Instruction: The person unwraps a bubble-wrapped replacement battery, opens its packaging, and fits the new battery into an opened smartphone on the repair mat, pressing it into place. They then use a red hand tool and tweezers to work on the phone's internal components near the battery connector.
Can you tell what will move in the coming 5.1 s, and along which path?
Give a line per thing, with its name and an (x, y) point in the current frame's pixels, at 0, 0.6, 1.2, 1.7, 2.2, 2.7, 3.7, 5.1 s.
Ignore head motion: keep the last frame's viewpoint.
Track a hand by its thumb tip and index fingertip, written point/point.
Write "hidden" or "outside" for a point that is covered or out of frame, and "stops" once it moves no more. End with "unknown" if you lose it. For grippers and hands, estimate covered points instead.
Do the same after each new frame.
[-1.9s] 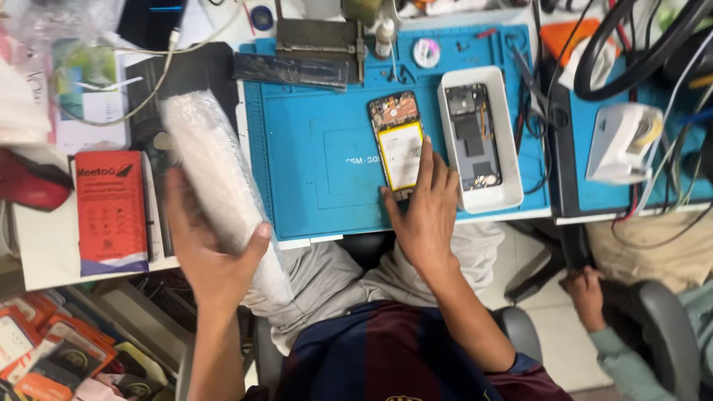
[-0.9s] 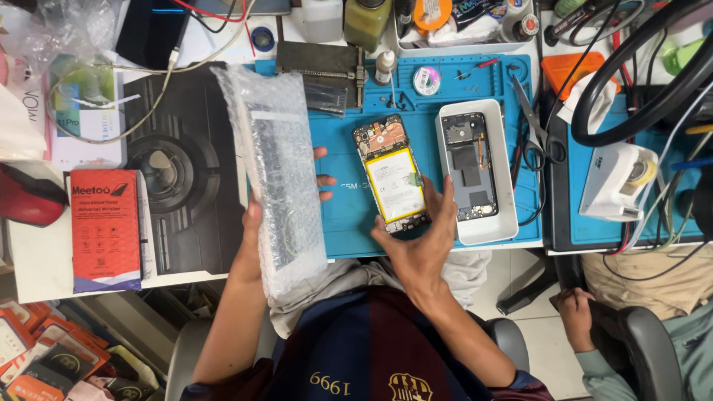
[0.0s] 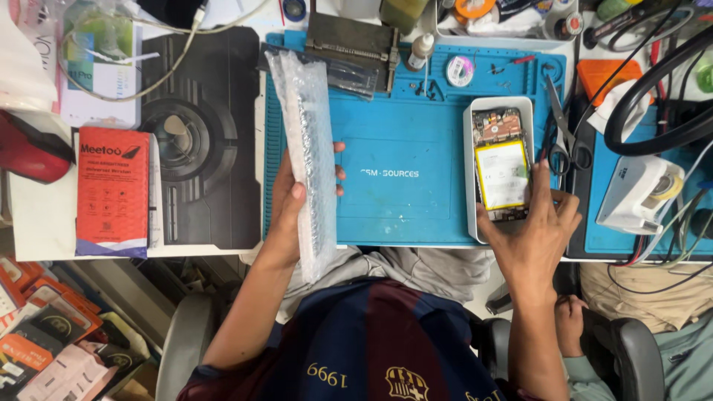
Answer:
clear bubble wrap: (308, 162) (330, 160) (411, 132) (405, 132) (396, 119) (409, 117) (395, 174) (416, 187)
left hand: (301, 185)/(319, 131) (335, 188)/(329, 128) (418, 208)/(367, 100) (406, 162)/(353, 93) (398, 159)/(395, 151) (386, 160)/(383, 166) (382, 207)/(375, 194) (403, 215)/(407, 193)
right hand: (480, 210)/(547, 162) (482, 206)/(526, 160) (485, 195)/(524, 152) (430, 173)/(450, 126) (413, 170)/(419, 154) (407, 177)/(416, 166) (393, 201)/(394, 186) (419, 193)/(421, 186)

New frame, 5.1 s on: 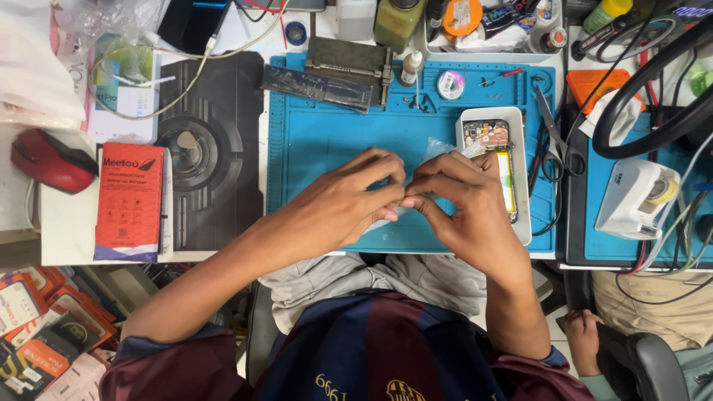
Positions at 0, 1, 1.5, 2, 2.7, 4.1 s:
clear bubble wrap: (407, 195) (398, 172) (396, 194) (378, 197) (442, 161) (363, 143)
left hand: (395, 222)/(397, 200) (324, 138)/(329, 148) (379, 171)/(381, 152) (352, 116)/(360, 129) (361, 191)/(359, 171) (351, 183)/(348, 169)
right hand: (410, 201)/(411, 194) (411, 201)/(456, 156) (407, 201)/(435, 170) (394, 214)/(419, 201) (483, 160)/(519, 143) (433, 140)/(440, 112)

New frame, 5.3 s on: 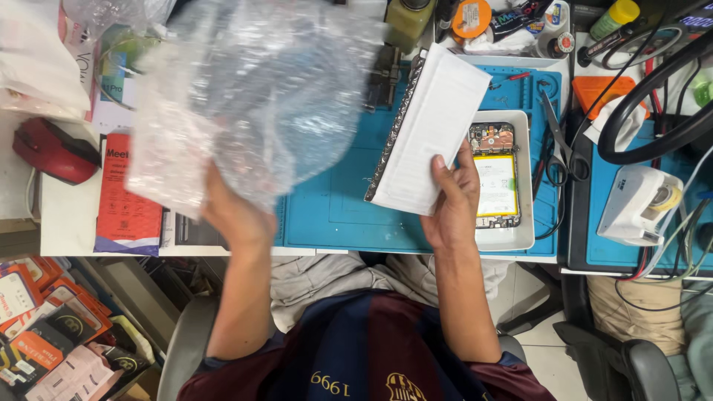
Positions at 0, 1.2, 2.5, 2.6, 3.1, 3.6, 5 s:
clear bubble wrap: (251, 106) (166, 104) stops
white padded envelope: (432, 131) (446, 143) (460, 152) (446, 151) (332, 118) (277, 159) (274, 160)
black pouch with gold logo: (397, 125) (340, 152) (370, 185) (362, 185) (364, 185) (351, 178) (421, 218)
left hand: (211, 162)/(222, 136) (290, 137)/(353, 122) (369, 216)/(378, 162) (369, 221)/(377, 157) (292, 146)/(287, 116) (258, 187)/(246, 167) (431, 251)/(434, 200)
right hand: (435, 159)/(448, 127) (466, 163)/(451, 144) (458, 190)/(483, 163) (449, 188)/(469, 161) (364, 196)/(373, 143) (361, 210)/(360, 140) (446, 229)/(449, 215)

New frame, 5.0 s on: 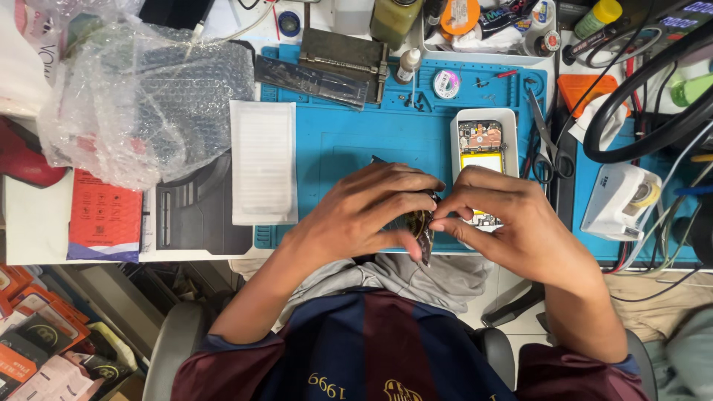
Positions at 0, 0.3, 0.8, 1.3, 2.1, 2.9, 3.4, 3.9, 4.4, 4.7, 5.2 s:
black pouch with gold logo: (414, 221) (413, 229) (418, 221) (431, 218) (439, 210) (435, 204) (430, 197) (436, 202) (426, 198) stops
left hand: (424, 253)/(427, 203) (413, 215)/(424, 202) (416, 204)/(415, 202) (433, 198)/(427, 190) (444, 191)/(440, 181) (437, 187)/(428, 179) (433, 175)/(425, 167) (444, 186)/(439, 176) (440, 173)/(435, 165) (439, 176)/(428, 165) (432, 179)/(428, 170)
right hand: (439, 230)/(442, 217) (438, 236)/(438, 220) (452, 233)/(443, 218) (451, 219)/(452, 196) (464, 204)/(460, 192) (462, 191)/(453, 185) (453, 192)/(454, 181) (466, 192)/(459, 182) (467, 185)/(454, 175) (471, 194)/(455, 186) (462, 195)/(451, 190)

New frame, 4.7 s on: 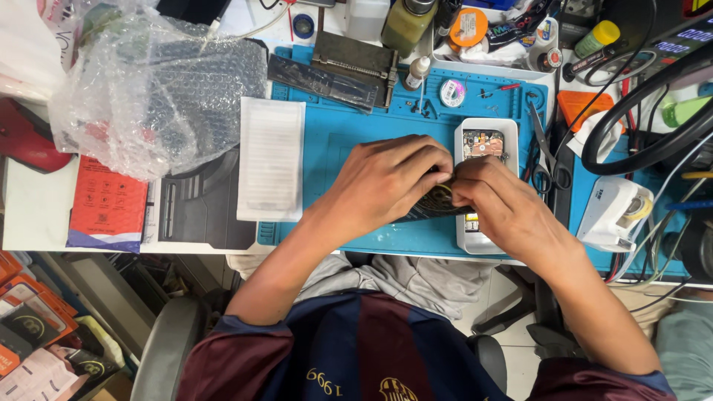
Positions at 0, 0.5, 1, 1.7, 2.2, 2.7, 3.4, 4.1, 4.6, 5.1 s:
opened smartphone with yellow-edged battery: (482, 149) (482, 149) (482, 149) (482, 149) (482, 149) (482, 149) (482, 149) (482, 149) (487, 184) (485, 183)
black pouch with gold logo: (432, 203) (434, 203) (421, 217) (423, 201) (400, 194) (378, 180) (265, 160) (243, 171) stops
flat black replacement part with gold logo: hidden hidden hidden hidden (447, 220) (489, 236) (631, 226) (416, 225) (357, 204) (354, 198)
left hand: (446, 180)/(437, 169) (440, 182)/(436, 172) (421, 179)/(419, 178) (436, 237)/(430, 167) (425, 232)/(436, 171) (414, 205)/(421, 160) (327, 200)/(301, 101) (404, 233)/(429, 220) (338, 216)/(374, 201) (336, 207)/(372, 195)
right hand: (474, 199)/(461, 190) (466, 200)/(456, 194) (476, 192)/(474, 188) (455, 237)/(466, 222) (438, 229)/(444, 219) (541, 265)/(544, 252) (701, 246)/(672, 232) (517, 164)/(524, 153) (467, 169)/(503, 126) (478, 192)/(493, 129)

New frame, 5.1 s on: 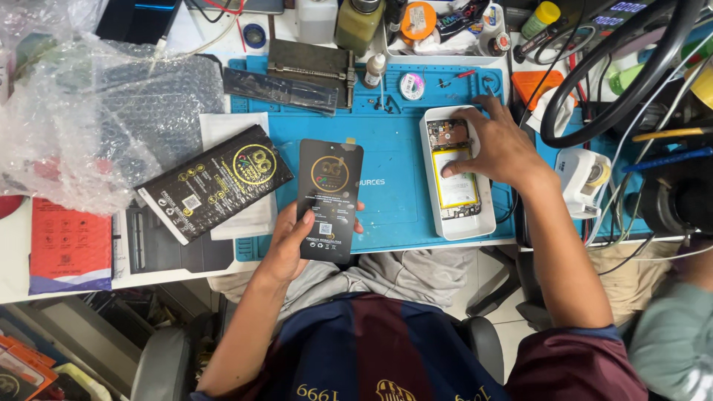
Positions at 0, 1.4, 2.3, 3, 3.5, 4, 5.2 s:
opened smartphone with yellow-edged battery: (453, 169) (464, 177) (415, 166) (344, 203) (346, 219) (346, 216) (329, 212)
flat black replacement part with gold logo: (329, 200) (258, 174) (260, 187) (239, 189) (257, 164) (330, 147) (365, 193)
left hand: (312, 212)/(347, 196) (266, 188)/(273, 160) (253, 202)/(274, 169) (237, 202)/(248, 170) (217, 181)/(268, 140) (314, 154)/(289, 98) (315, 237)/(299, 172)
right hand: (450, 179)/(456, 116) (476, 157)/(484, 123) (429, 122)/(415, 97) (307, 191)/(301, 180) (317, 198)/(311, 186) (386, 170)/(361, 142) (370, 234)/(351, 159)

